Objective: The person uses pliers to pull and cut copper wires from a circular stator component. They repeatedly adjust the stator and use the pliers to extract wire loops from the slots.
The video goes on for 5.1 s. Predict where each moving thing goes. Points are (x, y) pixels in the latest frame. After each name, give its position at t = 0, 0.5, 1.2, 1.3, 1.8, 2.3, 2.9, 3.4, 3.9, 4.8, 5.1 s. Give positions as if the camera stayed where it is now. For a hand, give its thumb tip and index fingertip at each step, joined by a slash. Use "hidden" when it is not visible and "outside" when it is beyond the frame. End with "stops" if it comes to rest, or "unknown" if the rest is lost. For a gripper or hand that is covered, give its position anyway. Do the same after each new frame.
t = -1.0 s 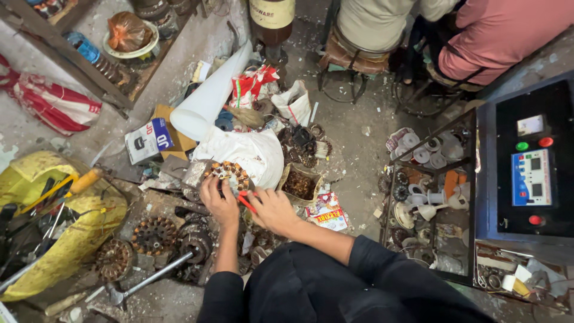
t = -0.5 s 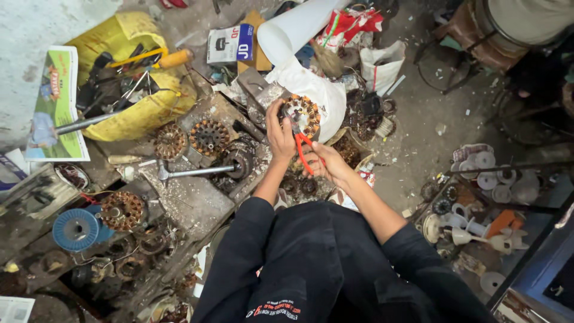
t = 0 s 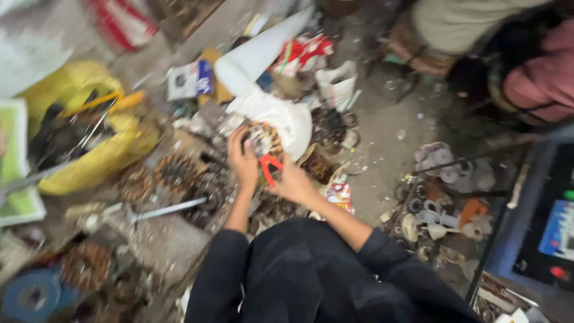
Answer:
red-handled pliers: (267, 164) (264, 164) (261, 165) (261, 170) (293, 176) (289, 170) (282, 169) (278, 178) (293, 169) (291, 169) (286, 163)
left hand: (248, 140)/(246, 130) (250, 138)/(241, 126) (235, 137)/(231, 128) (230, 138)/(230, 132) (201, 111)/(177, 104) (259, 148)/(255, 138) (260, 151)/(250, 140) (271, 147)/(249, 125) (272, 146)/(257, 130) (274, 139)/(266, 127) (273, 138)/(268, 129)
right hand: (266, 187)/(281, 158) (275, 164)/(268, 175) (266, 172)/(270, 174) (273, 168)/(273, 178) (306, 181)/(302, 188) (298, 176)/(299, 184) (290, 171)/(288, 174) (265, 173)/(269, 176) (294, 175)/(288, 175) (289, 172)/(283, 169) (284, 169)/(278, 165)

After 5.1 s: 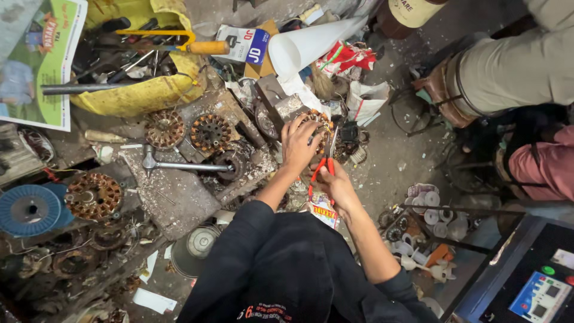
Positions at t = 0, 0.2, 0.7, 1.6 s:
red-handled pliers: (326, 162) (325, 164) (495, 180) (177, 184)
left hand: (320, 135)/(319, 124) (321, 135)/(319, 126) (328, 136)/(320, 122) (162, 205)/(153, 204)
right hand: (323, 168)/(316, 162) (321, 169)/(317, 161) (453, 161)/(457, 148) (189, 189)/(187, 186)

